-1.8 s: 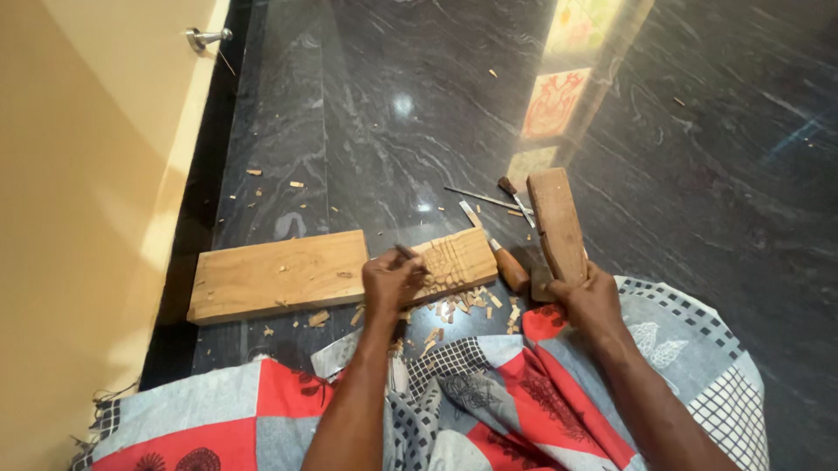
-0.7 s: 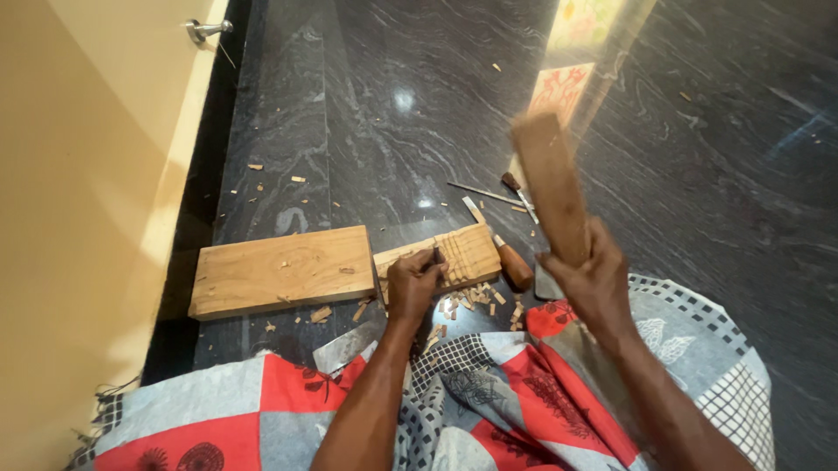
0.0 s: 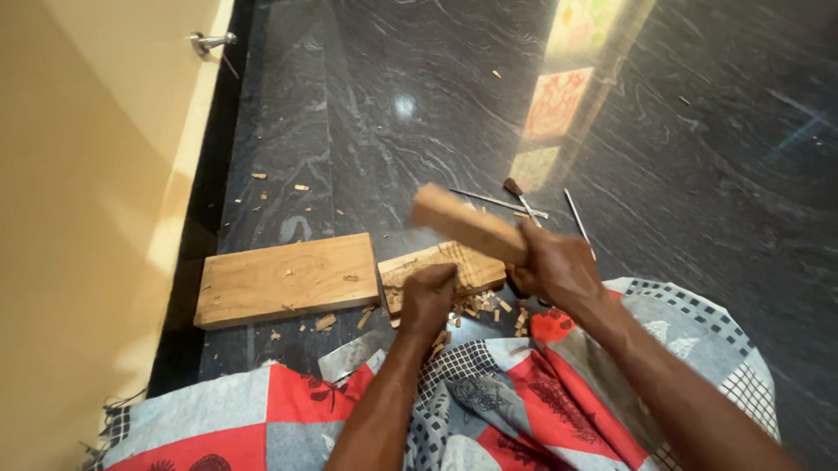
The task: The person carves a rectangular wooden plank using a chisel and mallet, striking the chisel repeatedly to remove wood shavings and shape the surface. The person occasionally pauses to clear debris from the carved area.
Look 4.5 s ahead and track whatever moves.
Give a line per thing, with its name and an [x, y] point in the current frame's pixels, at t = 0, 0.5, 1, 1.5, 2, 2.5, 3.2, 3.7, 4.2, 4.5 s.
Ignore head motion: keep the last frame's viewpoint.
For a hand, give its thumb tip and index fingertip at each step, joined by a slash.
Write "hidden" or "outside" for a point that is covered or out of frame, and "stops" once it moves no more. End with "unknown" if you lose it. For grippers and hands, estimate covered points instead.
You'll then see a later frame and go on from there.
wooden block mallet: [474, 228] [563, 218] [557, 216] [482, 216] [517, 235] [529, 222] [498, 201] [515, 236] [526, 225] [532, 182]
small all-metal chisel: [436, 264] [422, 258] [433, 257] [444, 263] [406, 265] [423, 264] [435, 270] [400, 268] [423, 266] [431, 269]
left hand: [459, 272]/[461, 261] [436, 265]/[434, 263] [442, 267]/[441, 261] [448, 271]/[451, 261] [419, 271]/[419, 268] [435, 273]/[434, 270] [438, 277]/[439, 272] [412, 267]/[409, 265] [433, 275]/[436, 270] [436, 279]/[440, 274]
right hand: [519, 269]/[525, 252] [557, 275]/[563, 255] [553, 275]/[564, 253] [512, 257]/[529, 248] [540, 290]/[549, 263] [541, 278]/[555, 254] [514, 259]/[538, 236] [535, 292]/[554, 253] [534, 282]/[544, 253] [527, 255]/[547, 221]

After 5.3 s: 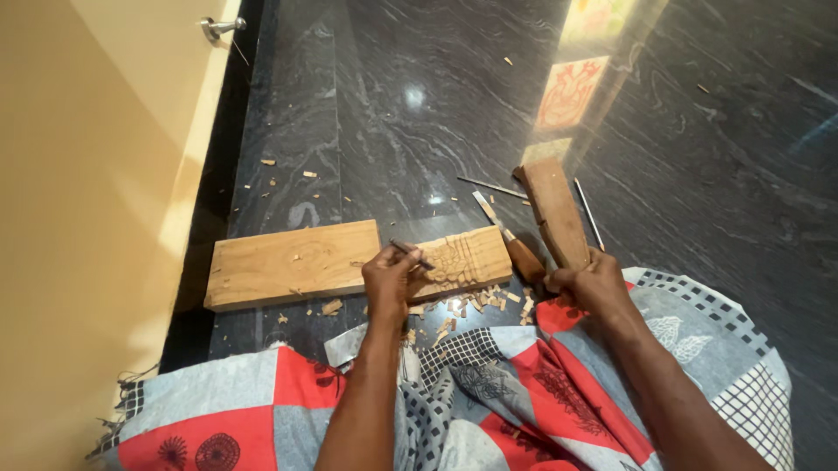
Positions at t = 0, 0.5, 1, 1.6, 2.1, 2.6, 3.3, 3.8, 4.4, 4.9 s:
wooden block mallet: [558, 220] [562, 214] [597, 212] [579, 234] [578, 234] [546, 247] [519, 272] [517, 279] [562, 264] [556, 265]
left hand: [418, 252]/[416, 247] [423, 242]/[425, 242] [502, 272]/[499, 254] [492, 297]/[492, 275] [484, 289]/[483, 272] [479, 288]/[477, 273] [482, 287]/[477, 266] [482, 285]/[480, 263] [503, 296]/[496, 278] [480, 294]/[478, 272]
right hand: [551, 277]/[557, 264] [558, 269]/[564, 258] [581, 280]/[593, 265] [570, 295]/[581, 280] [565, 296]/[577, 276] [539, 310]/[562, 290] [529, 328]/[546, 309] [525, 330]/[534, 311] [544, 310]/[557, 312] [539, 312]/[552, 311]

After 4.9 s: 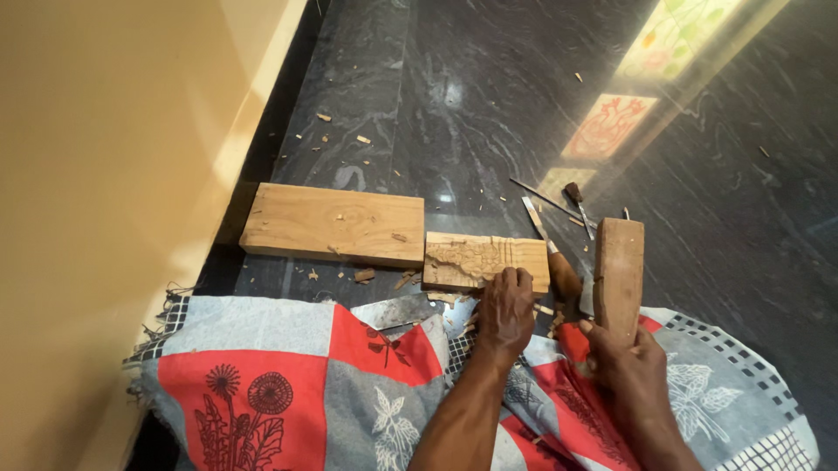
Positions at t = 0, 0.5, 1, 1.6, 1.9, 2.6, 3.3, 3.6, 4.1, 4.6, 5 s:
wooden block mallet: [618, 285] [558, 300] [579, 295] [647, 270] [656, 270] stops
small all-metal chisel: hidden hidden hidden [398, 217] hidden hidden [399, 201] [439, 231] [410, 236] [381, 241] [357, 245]
large chisel with orange-brown wooden handle: [554, 253] [554, 253] [554, 253] [554, 253] [554, 253] [554, 253] [554, 253] [554, 253] [554, 253] [707, 206] hidden
carved wooden plank: [486, 263] [486, 263] [486, 263] [486, 263] [492, 273] [483, 286] [485, 273] stops
large plain wooden plank: [335, 225] [335, 225] [335, 225] [335, 225] [339, 231] [327, 274] [327, 262] stops
left hand: [519, 296]/[521, 274] [526, 305]/[523, 281] [518, 300]/[525, 285] [395, 221]/[395, 215] [396, 269]/[393, 192] [365, 319]/[378, 237] [388, 213]/[389, 207] [428, 240]/[431, 234] [369, 224]/[369, 224] [372, 226]/[366, 220] [592, 286]/[620, 239]
right hand: [586, 327]/[596, 329] [542, 348]/[541, 346] [547, 337]/[555, 339] [628, 289]/[636, 301] [530, 309]/[563, 235] [493, 329]/[484, 252] [622, 273]/[662, 244] [635, 269]/[659, 252] [575, 270]/[586, 258] [567, 260]/[573, 260] [607, 310]/[614, 270]

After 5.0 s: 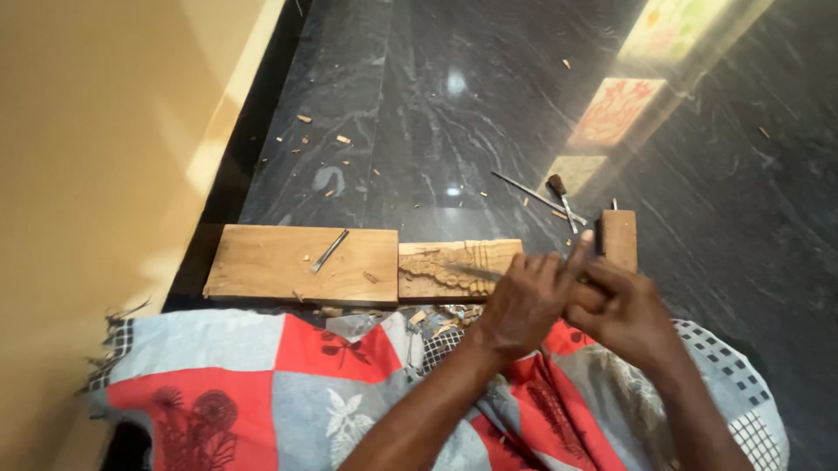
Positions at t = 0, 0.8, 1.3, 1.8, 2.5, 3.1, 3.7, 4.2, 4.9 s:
wooden block mallet: [619, 255] [609, 256] [749, 291] [736, 267] [683, 278] [711, 285] [628, 290] [642, 293] [612, 297]
large chisel with orange-brown wooden handle: [543, 287] [545, 285] [539, 283] [536, 281] [532, 284] [532, 287] [529, 287] [524, 289] [519, 290]
left hand: [555, 286]/[578, 238] [590, 295]/[597, 240] [591, 291]/[588, 248] [578, 287]/[579, 249] [582, 289]/[577, 267] [577, 290]/[572, 275] [575, 291]/[572, 271] [573, 292]/[568, 278] [557, 293]/[561, 283]
right hand: [573, 309]/[581, 269] [600, 281]/[608, 290] [697, 305]/[697, 315] [674, 310]/[701, 309] [628, 333]/[656, 316] [631, 345]/[656, 330] [610, 348]/[632, 326] [608, 345]/[626, 327] [597, 354]/[612, 318]

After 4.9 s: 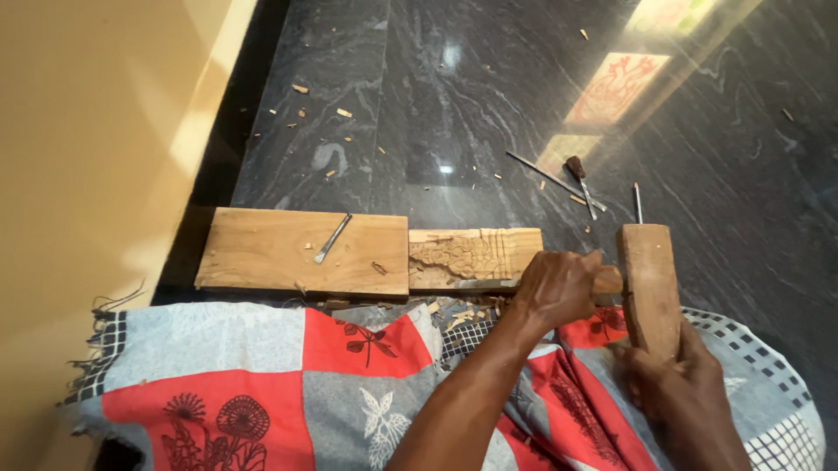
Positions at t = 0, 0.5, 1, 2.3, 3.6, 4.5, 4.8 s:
wooden block mallet: [651, 293] [648, 295] [697, 292] [699, 357] [692, 324] [715, 330] [731, 334]
large chisel with orange-brown wooden handle: [543, 281] [541, 280] [545, 286] [548, 306] [550, 288] stops
left hand: [583, 285]/[588, 274] [597, 299]/[603, 278] [605, 297]/[601, 283] [600, 330]/[599, 309] [616, 297]/[614, 292] [622, 309]/[606, 296] [602, 309]/[594, 287]
right hand: [631, 352]/[644, 314] [620, 346]/[637, 313] [643, 334]/[666, 318] [636, 410]/[693, 359] [650, 372]/[690, 331] [660, 379]/[713, 338] [649, 387]/[723, 337]

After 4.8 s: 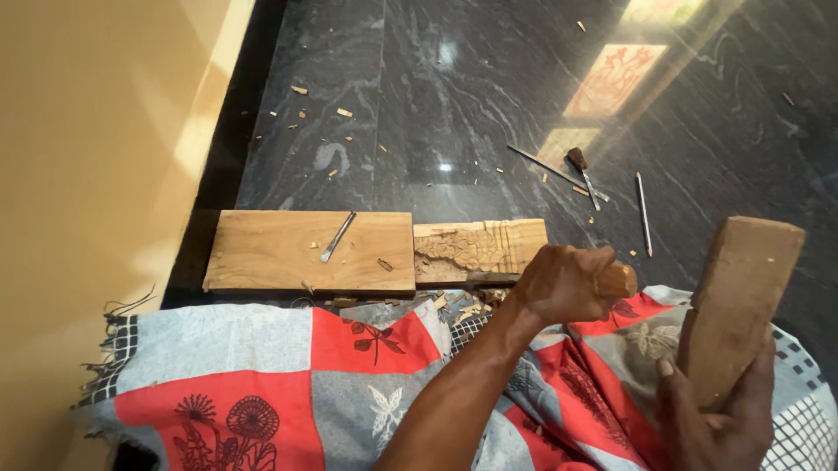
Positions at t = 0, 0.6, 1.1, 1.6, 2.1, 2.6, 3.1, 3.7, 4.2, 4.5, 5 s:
wooden block mallet: [736, 311] [673, 307] [705, 306] [660, 296] [686, 287] [679, 282] [696, 281] [684, 287] [666, 286] [668, 287] [659, 282]
large chisel with orange-brown wooden handle: [555, 279] [547, 275] [546, 275] [547, 272] [546, 266] [531, 245] [552, 272] [479, 215] [444, 202] [452, 203] [491, 219]
left hand: [605, 292]/[597, 270] [606, 294]/[596, 269] [602, 287]/[597, 266] [602, 279]/[597, 262] [604, 270]/[600, 252] [602, 244]/[593, 239] [605, 287]/[605, 264] [514, 187]/[515, 142] [463, 134]/[457, 140] [481, 145]/[472, 156] [538, 176]/[519, 175]
right hand: [654, 367]/[728, 314] [641, 359]/[684, 316] [649, 351]/[677, 319] [642, 343]/[677, 307] [644, 334]/[673, 294] [645, 329]/[674, 292] [652, 327]/[688, 289] [649, 336]/[675, 304] [636, 340]/[674, 291] [637, 339]/[677, 289] [632, 333]/[677, 274]

